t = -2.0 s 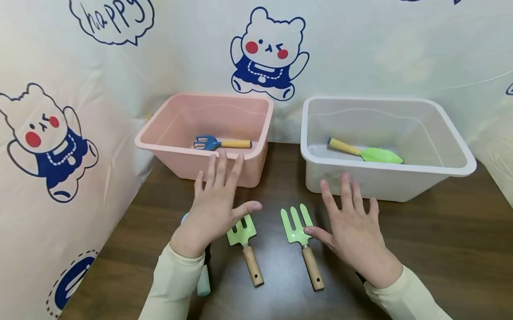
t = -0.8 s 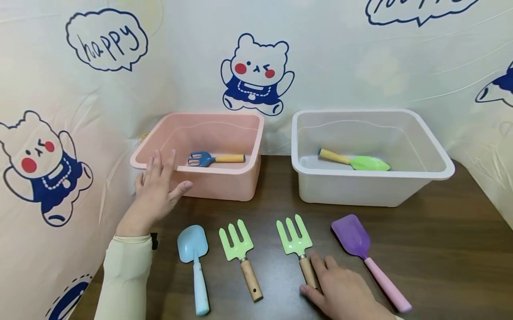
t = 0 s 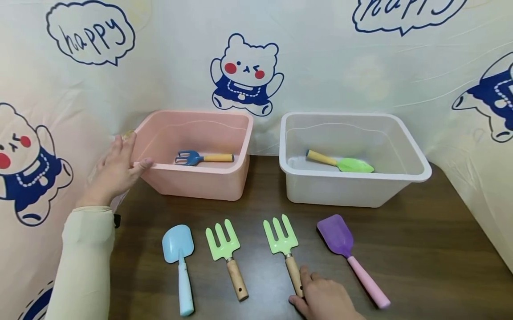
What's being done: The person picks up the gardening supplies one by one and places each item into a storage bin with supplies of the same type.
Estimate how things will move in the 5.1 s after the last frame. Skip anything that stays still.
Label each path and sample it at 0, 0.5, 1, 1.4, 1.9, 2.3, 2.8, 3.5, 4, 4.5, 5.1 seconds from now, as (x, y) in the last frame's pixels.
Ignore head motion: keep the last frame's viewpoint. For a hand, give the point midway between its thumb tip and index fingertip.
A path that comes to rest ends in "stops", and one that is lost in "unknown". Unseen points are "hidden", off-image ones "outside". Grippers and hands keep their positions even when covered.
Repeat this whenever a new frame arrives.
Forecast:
green garden fork with wooden handle: (287, 253) (284, 252) (286, 250) (290, 246) (289, 242) (284, 237) (286, 228) (285, 218) (286, 205) (284, 191) (276, 181)
right hand: (289, 285) (297, 284) (303, 279) (308, 268) (308, 261) (307, 255) (309, 247) (308, 235) (310, 223) (311, 208) (302, 197)

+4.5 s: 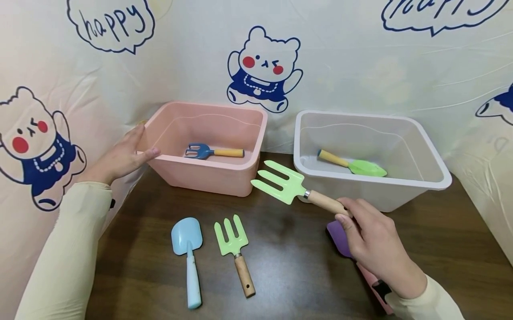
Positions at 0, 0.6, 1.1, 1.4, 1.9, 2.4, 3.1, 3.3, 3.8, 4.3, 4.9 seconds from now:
green garden fork with wooden handle: (303, 192) (295, 181) (289, 174) (286, 167) (272, 159) (255, 147) (240, 126) (236, 122) (225, 117) (215, 107) (215, 106)
right hand: (329, 211) (321, 199) (314, 188) (314, 179) (298, 169) (281, 155) (267, 133) (262, 129) (249, 122) (240, 113) (237, 111)

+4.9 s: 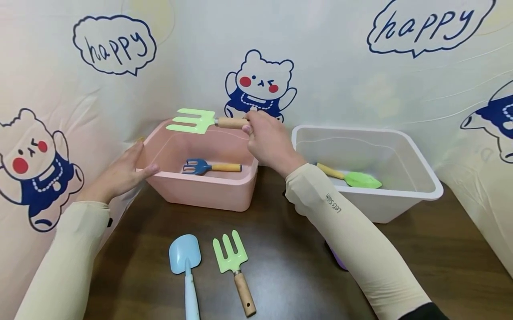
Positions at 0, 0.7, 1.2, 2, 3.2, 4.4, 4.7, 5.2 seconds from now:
green garden fork with wooden handle: (214, 122) (209, 119) (202, 123) (192, 125) hidden hidden hidden hidden
green garden fork with wooden handle: (236, 269) (236, 269) (236, 269) (236, 269) (236, 269) (232, 276) (239, 279) (243, 281)
right hand: (235, 126) (228, 122) (219, 124) (208, 125) (223, 173) (252, 310) (263, 306) (269, 302)

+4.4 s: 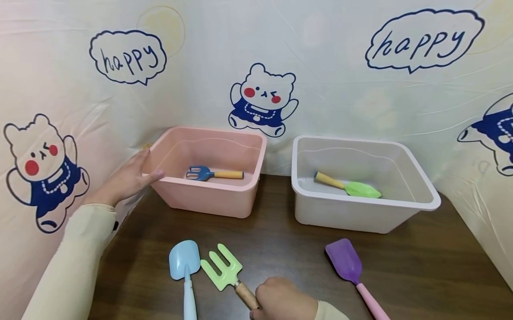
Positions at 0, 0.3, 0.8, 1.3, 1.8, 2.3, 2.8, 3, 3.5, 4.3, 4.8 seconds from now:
green garden fork with wooden handle: (233, 282) (240, 285) (244, 287) (253, 282) (261, 279) (267, 262) (276, 241) (277, 238) (276, 228) (279, 215) (279, 207)
right hand: (252, 317) (264, 312) (270, 309) (274, 290) (283, 280) (288, 260) (300, 243) (302, 240) (301, 230) (306, 217) (305, 211)

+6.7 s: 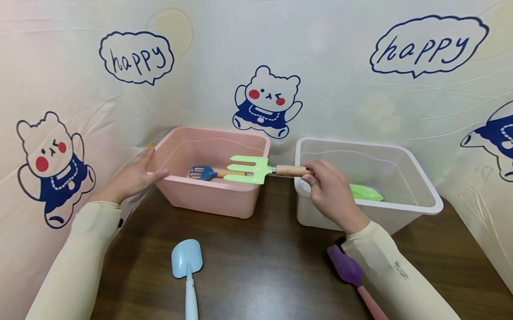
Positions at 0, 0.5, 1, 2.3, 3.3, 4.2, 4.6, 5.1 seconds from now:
green garden fork with wooden handle: (270, 170) (264, 161) (255, 152) (233, 143) (222, 140) (218, 168) (217, 181) (217, 181)
right hand: (295, 172) (289, 162) (278, 153) (255, 143) (240, 139) (230, 135) unknown

